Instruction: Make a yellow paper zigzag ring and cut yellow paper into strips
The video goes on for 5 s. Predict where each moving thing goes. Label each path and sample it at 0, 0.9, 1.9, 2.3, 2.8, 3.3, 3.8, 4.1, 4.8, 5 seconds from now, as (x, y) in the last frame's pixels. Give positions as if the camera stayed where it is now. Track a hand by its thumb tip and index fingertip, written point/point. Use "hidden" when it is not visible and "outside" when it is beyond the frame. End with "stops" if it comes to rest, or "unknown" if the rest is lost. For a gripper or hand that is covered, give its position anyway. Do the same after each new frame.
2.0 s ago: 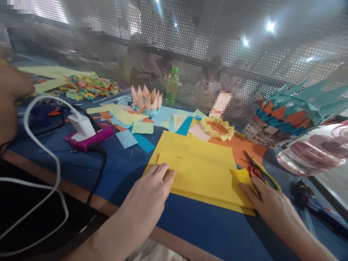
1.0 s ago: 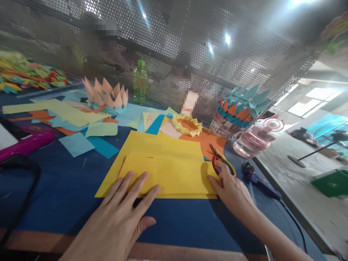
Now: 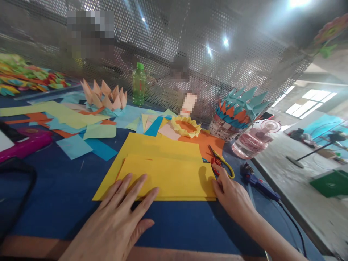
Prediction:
folded yellow paper: (167, 178) (166, 181) (163, 180) (164, 180) (164, 180) (163, 181) (170, 184) stops
small orange paper square: hidden hidden hidden hidden hidden (148, 134) (138, 180) stops
left hand: (150, 217)/(160, 191) (151, 219)/(157, 192) (151, 220)/(157, 191) (151, 219)/(156, 191) (151, 221)/(157, 191) (151, 221)/(156, 191) (152, 220)/(156, 194) (151, 220)/(153, 197) (128, 214)/(144, 189) (129, 223)/(143, 190)
right hand: (217, 180)/(213, 167) (171, 170)/(163, 168) (151, 159)/(151, 163) (153, 156)/(154, 159) (150, 157)/(153, 163) (164, 127)/(164, 132) (150, 160)/(154, 167) (152, 162)/(154, 167) stops

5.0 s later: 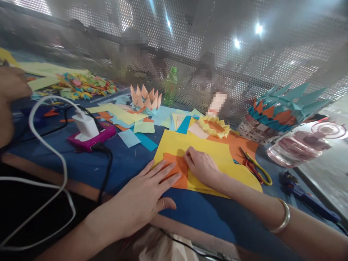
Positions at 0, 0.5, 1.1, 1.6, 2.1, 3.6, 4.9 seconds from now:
left hand: (173, 201)/(182, 177) (177, 203)/(182, 171) (177, 208)/(182, 174) (175, 210)/(185, 178) (179, 215)/(184, 178) (174, 203)/(186, 178) (173, 200)/(185, 178)

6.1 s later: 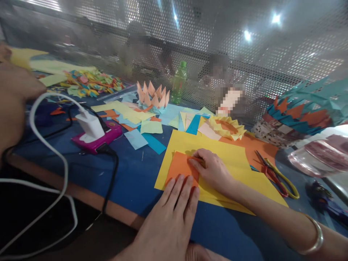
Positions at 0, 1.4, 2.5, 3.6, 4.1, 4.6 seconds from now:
folded yellow paper: (220, 184) (221, 183) (221, 183) (220, 183) (218, 181) (214, 180)
left hand: (199, 239)/(198, 190) (200, 240)/(200, 191) (201, 238)/(201, 191) (196, 241)/(196, 190) (198, 230)/(196, 189) (199, 224)/(197, 188)
right hand: (191, 160)/(194, 163) (189, 159)/(193, 163) (189, 158)/(193, 163) (190, 159)/(194, 162) (190, 159)/(192, 158) (202, 163)/(197, 155)

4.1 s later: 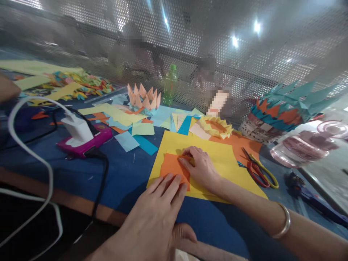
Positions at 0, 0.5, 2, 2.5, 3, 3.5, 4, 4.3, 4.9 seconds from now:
small orange paper square: (175, 170) (176, 170) hidden hidden (185, 171) (184, 174) (184, 173) (187, 172) (182, 177)
right hand: (182, 159)/(184, 158) (193, 162)/(188, 155) (226, 184)/(222, 164) unknown

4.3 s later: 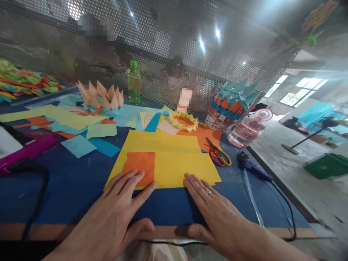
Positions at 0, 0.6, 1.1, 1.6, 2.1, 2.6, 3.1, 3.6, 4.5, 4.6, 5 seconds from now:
folded yellow paper: (170, 170) (169, 172) (171, 173) (171, 173) (171, 173) (171, 173) (176, 170) (203, 113) (164, 113) (162, 112) (153, 107)
small orange paper square: (139, 167) (133, 172) (102, 178) (80, 181) (86, 178) (88, 186) (91, 195) stops
red and yellow scissors: (216, 152) (216, 152) (216, 152) (216, 152) (216, 152) (216, 152) (216, 152) (216, 152) (215, 152) (213, 151) (218, 138)
left hand: (152, 220)/(158, 184) (146, 222)/(153, 186) (118, 224)/(129, 189) (100, 218)/(110, 184) (116, 192)/(117, 163) (139, 168)/(135, 153) (173, 160)/(167, 156) (205, 145)/(198, 141) (167, 129)/(170, 118) (166, 128)/(169, 117) (158, 124)/(162, 113)
right hand: (186, 230)/(185, 183) (213, 219)/(212, 185) (213, 221)/(214, 187) (211, 217)/(214, 188) (216, 185)/(210, 168) (211, 159)/(206, 154) (202, 157)/(204, 156) (227, 134)/(223, 135) (217, 158)/(218, 149) (217, 157)/(218, 148) (208, 137)/(209, 129)

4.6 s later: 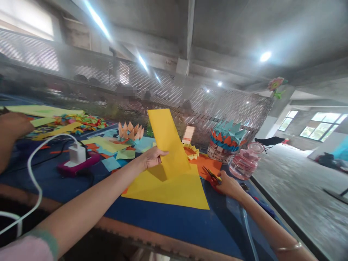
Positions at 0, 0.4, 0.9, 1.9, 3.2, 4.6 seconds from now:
folded yellow paper: (169, 143) (163, 139) (161, 143) (157, 133) (144, 127) (144, 126)
red and yellow scissors: (213, 178) (209, 163) (200, 162) (181, 161) (170, 169) (169, 168)
left hand: (170, 153)/(173, 146) (165, 150)/(169, 143) (162, 154)/(167, 146) (162, 150)/(164, 140) (149, 138)/(152, 131) (149, 139)/(152, 131)
right hand: (216, 185)/(218, 176) (202, 162)/(204, 157) unknown

